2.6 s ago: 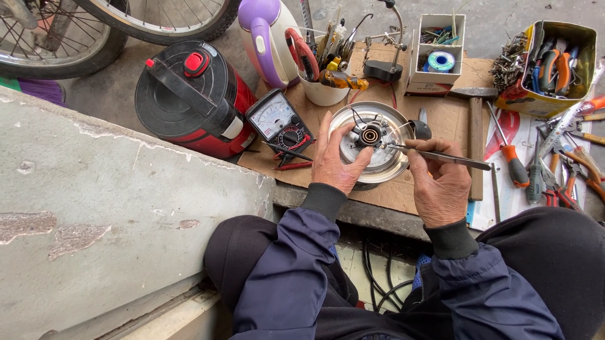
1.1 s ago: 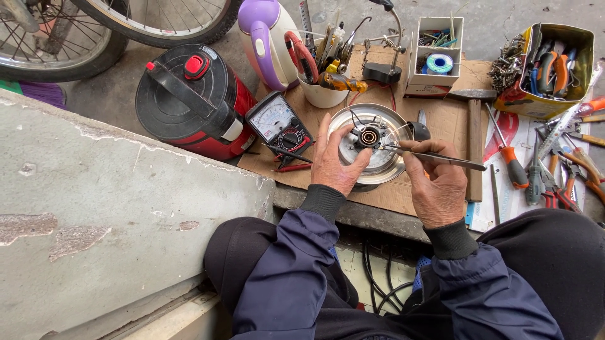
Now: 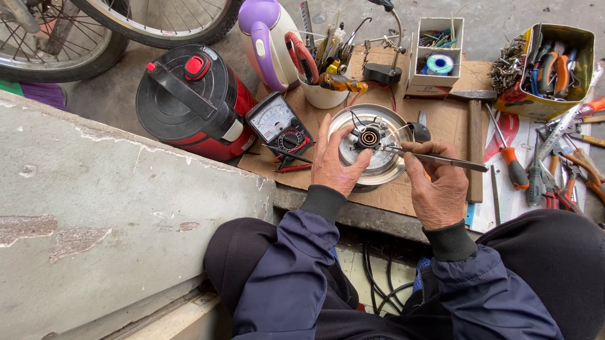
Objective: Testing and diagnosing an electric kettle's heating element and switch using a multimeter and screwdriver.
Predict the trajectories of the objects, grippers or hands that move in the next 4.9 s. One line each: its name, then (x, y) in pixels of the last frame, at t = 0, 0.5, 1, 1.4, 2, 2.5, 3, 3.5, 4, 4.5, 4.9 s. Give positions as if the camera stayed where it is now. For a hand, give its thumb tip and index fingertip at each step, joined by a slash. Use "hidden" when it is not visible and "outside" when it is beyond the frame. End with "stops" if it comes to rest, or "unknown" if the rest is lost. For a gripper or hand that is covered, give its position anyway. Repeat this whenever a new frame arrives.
stainless steel electric kettle: (369, 147) (368, 147) (368, 147) (368, 147) (371, 146) (371, 145) (370, 146) (370, 148) (381, 170) (399, 197) (383, 176)
metal tweezers: (438, 159) (433, 158) (432, 157) (437, 158) (494, 176) (492, 175) (504, 173) (509, 178) (451, 163) (462, 205) (440, 184)
round black kettle thermostat connector: (369, 138) (368, 137) (368, 138) (369, 138) (371, 135) (370, 135) (370, 137) (370, 137) (381, 166) (402, 198) (385, 175)
left hand: (370, 153)/(352, 127) (370, 153)/(353, 127) (370, 153)/(352, 127) (370, 154)/(352, 128) (373, 151)/(354, 126) (373, 152)/(354, 129) (373, 153)/(353, 129) (373, 152)/(352, 128) (387, 183)/(363, 155) (400, 214)/(386, 185) (385, 194)/(366, 165)
right hand: (404, 152)/(414, 151) (400, 152)/(411, 151) (399, 151)/(409, 151) (405, 151)/(414, 150) (469, 171)/(477, 169) (469, 171)/(476, 167) (481, 167)/(488, 166) (507, 170)/(508, 176) (441, 179)/(431, 169) (443, 205)/(448, 201) (423, 190)/(425, 179)

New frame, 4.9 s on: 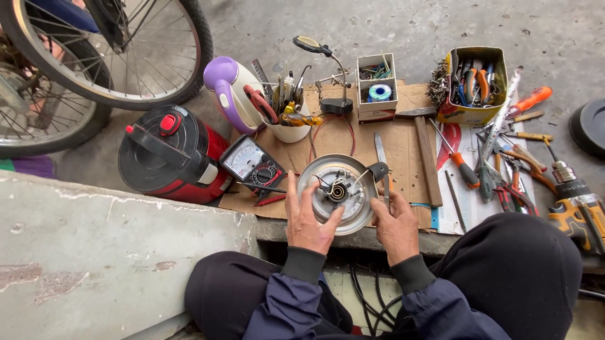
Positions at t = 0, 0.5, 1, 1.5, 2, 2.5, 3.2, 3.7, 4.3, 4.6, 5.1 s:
stainless steel electric kettle: (338, 194) (332, 189) (330, 189) (330, 188) (327, 187) (327, 178) (320, 165) (322, 156) stops
metal tweezers: (387, 193) (385, 189) (383, 188) (383, 187) (379, 186) (377, 180) (355, 132) (351, 157) (357, 226) (353, 226) (349, 222)
round black kettle thermostat connector: (337, 192) (334, 186) (332, 183) (330, 182) (319, 204) (291, 213) (278, 215) (286, 218) (325, 232) (323, 229) (322, 226)
left hand: (341, 208)/(319, 186) (340, 198)/(327, 180) (341, 195)/(328, 174) (342, 195)/(326, 174) (331, 215)/(312, 198) (270, 214)/(299, 207) (262, 218)/(285, 203) (265, 221)/(289, 211) (313, 232)/(325, 228) (316, 230)/(318, 223) (323, 228)/(316, 219)
right hand: (373, 200)/(375, 191) (370, 194)/(372, 185) (369, 193)/(371, 184) (368, 189)/(371, 179) (366, 190)/(368, 182) (361, 185)/(365, 177) (345, 137)/(350, 140) (337, 155)/(342, 162) (338, 233)/(338, 223) (334, 233)/(337, 225) (337, 231)/(335, 227)

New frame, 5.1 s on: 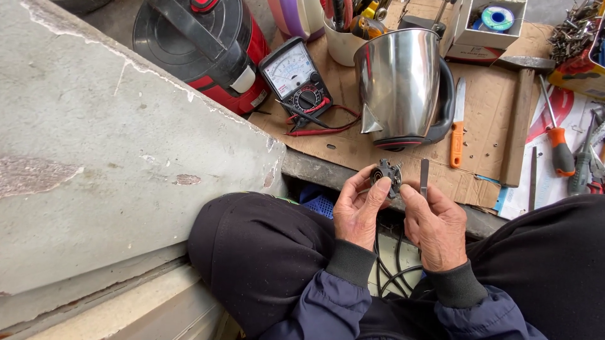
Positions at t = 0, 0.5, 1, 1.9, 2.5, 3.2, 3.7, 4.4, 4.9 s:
metal tweezers: (424, 180) (433, 180) (437, 179) (423, 183) (427, 184) (426, 184) (425, 185) (481, 199) (507, 194)
round black kettle thermostat connector: (386, 178) (395, 182) (397, 183) (398, 189) (390, 185) (392, 185) (391, 186) (444, 183) (484, 199)
left hand: (390, 180)/(376, 167) (411, 190)/(386, 167) (410, 196)/(383, 167) (412, 197)/(393, 173) (404, 192)/(380, 172) (378, 181)/(380, 168) (377, 182)/(379, 170) (450, 193)/(436, 176) (485, 220)/(477, 186)
right hand: (404, 188)/(401, 182) (421, 188)/(413, 182) (421, 185)/(409, 182) (413, 192)/(398, 196) (412, 191)/(403, 191) (411, 191)/(401, 192) (411, 191)/(401, 193) (475, 192)/(443, 202) (494, 199)/(479, 212)

